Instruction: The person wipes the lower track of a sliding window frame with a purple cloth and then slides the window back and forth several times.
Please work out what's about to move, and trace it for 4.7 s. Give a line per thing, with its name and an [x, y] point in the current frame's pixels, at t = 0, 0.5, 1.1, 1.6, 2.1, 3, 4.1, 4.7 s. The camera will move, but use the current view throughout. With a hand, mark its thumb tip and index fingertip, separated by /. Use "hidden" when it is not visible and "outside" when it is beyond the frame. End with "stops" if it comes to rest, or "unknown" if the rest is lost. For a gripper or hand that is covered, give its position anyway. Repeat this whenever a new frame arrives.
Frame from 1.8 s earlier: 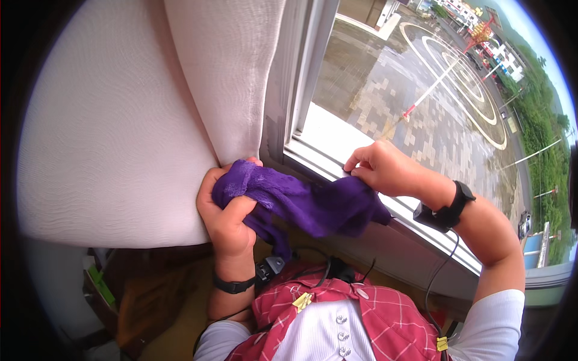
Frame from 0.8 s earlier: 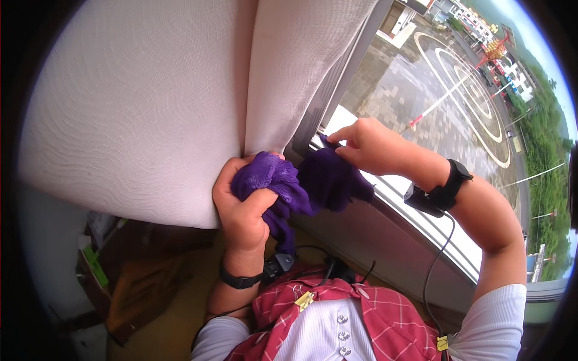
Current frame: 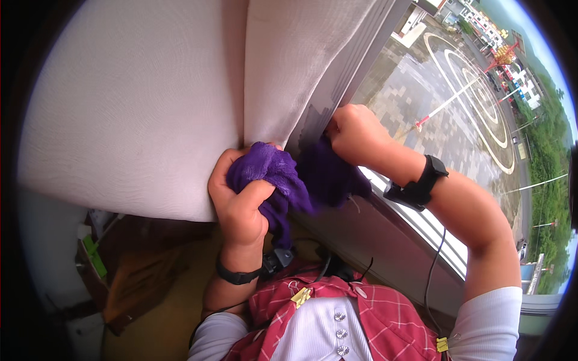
purple cloth: [294, 179] [291, 180] [288, 178] [288, 178] [292, 180] [318, 197] [274, 187] [247, 180]
beige curtain: [176, 108] [178, 107] [176, 98] [174, 98] [175, 94] [195, 83] [116, 119] [111, 122]
left hand: [265, 184]/[264, 158] [258, 181]/[259, 155] [256, 178]/[255, 153] [250, 180]/[250, 158] [253, 180]/[252, 161] [264, 184]/[263, 160] [229, 185]/[228, 175] [202, 189]/[200, 172]
right hand: [337, 133]/[335, 132] [337, 133]/[339, 134] [335, 126]/[338, 125] [342, 132]/[344, 131] [350, 141]/[353, 140] [386, 188]/[384, 186] [345, 181]/[346, 174] [300, 145]/[297, 142]

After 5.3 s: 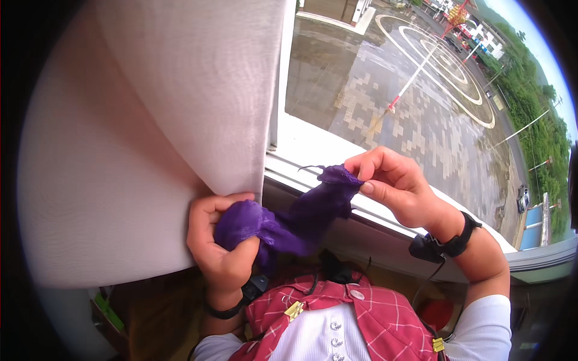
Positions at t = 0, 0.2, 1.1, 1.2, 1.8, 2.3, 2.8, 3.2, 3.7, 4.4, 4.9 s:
purple cloth: [287, 226] [319, 225] [342, 241] [343, 240] [344, 245] [350, 251] [363, 243] [365, 248] [365, 246] [371, 238] [298, 234]
beige curtain: [149, 140] [181, 129] [200, 138] [206, 135] [261, 104] [228, 67] [242, 68] [245, 56] [252, 54] [193, 73] [98, 188]
left hand: [247, 232]/[232, 193] [277, 246]/[278, 179] [303, 245]/[315, 219] [298, 240]/[311, 215] [327, 267]/[360, 244] [334, 259]/[354, 239] [334, 260]/[361, 240] [342, 260]/[371, 230] [352, 253]/[378, 220] [344, 235]/[318, 142] [272, 242]/[219, 179]
right hand: [366, 188]/[362, 181] [391, 191]/[387, 185] [392, 272]/[381, 261] [386, 287]/[376, 275] [366, 237]/[352, 220] [375, 238]/[357, 227] [392, 211]/[392, 211] [385, 202]/[378, 205] [387, 206]/[370, 201] [399, 202]/[383, 189] [344, 184]/[335, 180]

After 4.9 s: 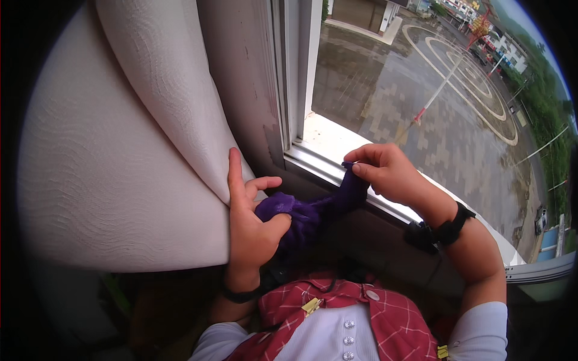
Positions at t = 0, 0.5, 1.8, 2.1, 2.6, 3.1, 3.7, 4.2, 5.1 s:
purple cloth: [307, 212] [293, 203] [286, 194] [286, 195] [289, 193] [287, 194] [269, 193] [258, 185] [289, 188]
beige curtain: [126, 149] [144, 149] [160, 158] [158, 146] [164, 144] [161, 149] [152, 121] [156, 129] [163, 109]
left hand: [281, 216]/[239, 154] [273, 215]/[260, 162] [271, 202]/[279, 173] [274, 200]/[281, 177] [277, 199]/[288, 172] [277, 197]/[288, 171] [271, 190]/[278, 169] [267, 190]/[271, 161] [286, 191]/[293, 157]
right hand: [355, 170]/[347, 166] [307, 156]/[305, 159] [319, 161]/[324, 159] [304, 163]/[315, 156] [308, 166]/[313, 161] [305, 168]/[300, 157] [295, 179]/[299, 176] [286, 182]/[291, 179] [306, 161]/[322, 167]

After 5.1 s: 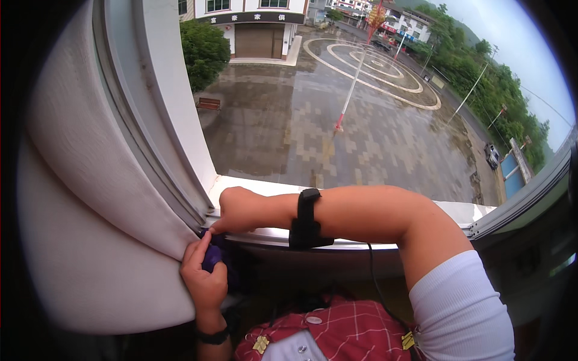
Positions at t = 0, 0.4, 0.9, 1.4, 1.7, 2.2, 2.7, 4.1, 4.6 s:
purple cloth: [217, 259] [216, 251] [214, 252] [218, 251] [217, 253] [214, 253] [273, 260] [304, 269] [320, 274]
beige curtain: [95, 226] [93, 230] [94, 237] [99, 253] [96, 257] [90, 242] [117, 211] [180, 220] [219, 239]
left hand: [215, 263]/[209, 233] [211, 250]/[205, 227] [211, 250]/[203, 231] [211, 252]/[203, 231] [215, 262]/[207, 236] [206, 254]/[198, 230] [271, 264]/[267, 232] [304, 277]/[302, 262] [305, 273]/[303, 267]
right hand: [223, 231]/[238, 230] [211, 227]/[219, 221] [208, 232]/[219, 225] [211, 232]/[222, 227] [210, 237]/[224, 230] [203, 234]/[215, 227] [275, 235]/[286, 229] [326, 282]/[335, 276] [418, 269]/[423, 267]

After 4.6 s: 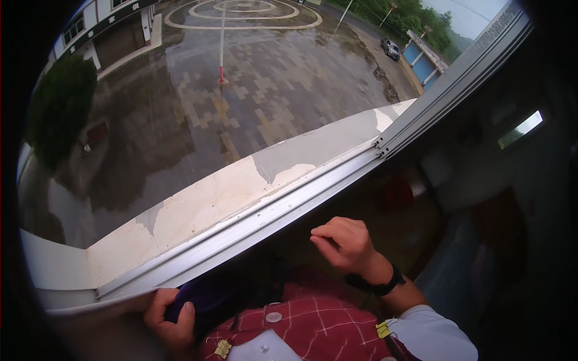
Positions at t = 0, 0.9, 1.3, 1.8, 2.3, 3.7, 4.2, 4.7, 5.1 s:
purple cloth: [201, 298] [191, 313] [191, 308] [193, 298] [187, 292] [194, 291] [195, 286] [193, 283] [194, 288]
sliding glass window pane: [456, 81] [456, 81] [456, 81] [456, 81] [456, 81] [456, 81] [489, 42] [483, 43] [484, 48]
thin dark sliding screen frame: [465, 95] [429, 125] [431, 122] [453, 102] [498, 77] [522, 66] stops
left hand: [184, 306]/[179, 301] [171, 308]/[168, 315] [172, 302]/[169, 306] [177, 294]/[171, 295] [187, 286]/[179, 288] [195, 284]/[186, 285] [197, 280]/[188, 279] [198, 278]/[189, 276] [202, 288]/[192, 286]
right hand: [315, 237]/[319, 233] [442, 123]/[453, 119] [435, 124]/[444, 120] [372, 163]/[413, 134] [366, 159]/[405, 134] [401, 105]/[402, 84] [404, 111]/[410, 104] [403, 110]/[403, 100] [393, 117]/[405, 108]

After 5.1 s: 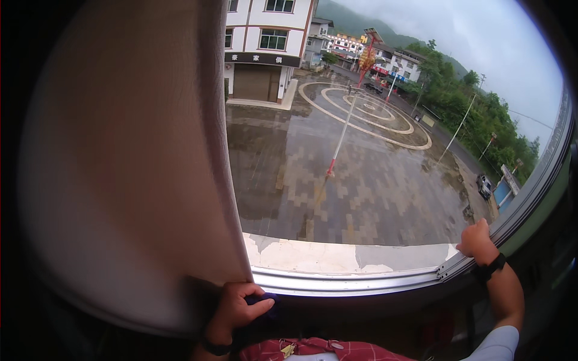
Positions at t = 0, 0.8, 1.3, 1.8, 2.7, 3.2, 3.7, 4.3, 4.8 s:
purple cloth: [265, 301] [264, 302] [263, 300] [262, 298] [259, 300] [263, 305] [258, 305] [224, 306] [199, 305]
beige curtain: [131, 171] [133, 172] [149, 178] [139, 179] [129, 189] [112, 218] [117, 231] [117, 236] [91, 254]
sliding glass window pane: [533, 185] [534, 188] [516, 185] [491, 191] [485, 190] [487, 179] [394, 179] [362, 196] [338, 181]
left hand: [272, 305]/[263, 300] [271, 305]/[262, 300] [272, 304]/[265, 300] [270, 301]/[263, 297] [267, 302]/[260, 300] [274, 311]/[266, 306] [266, 314]/[258, 308] [213, 288]/[210, 282] [193, 295]/[188, 295]
right hand: [458, 248]/[469, 242] [456, 251]/[463, 250] [419, 262]/[429, 258] [324, 303]/[338, 297] [389, 254]/[392, 252] [382, 265]/[387, 257] [294, 267]/[304, 263] [221, 270]/[221, 265] [195, 257]/[196, 256]

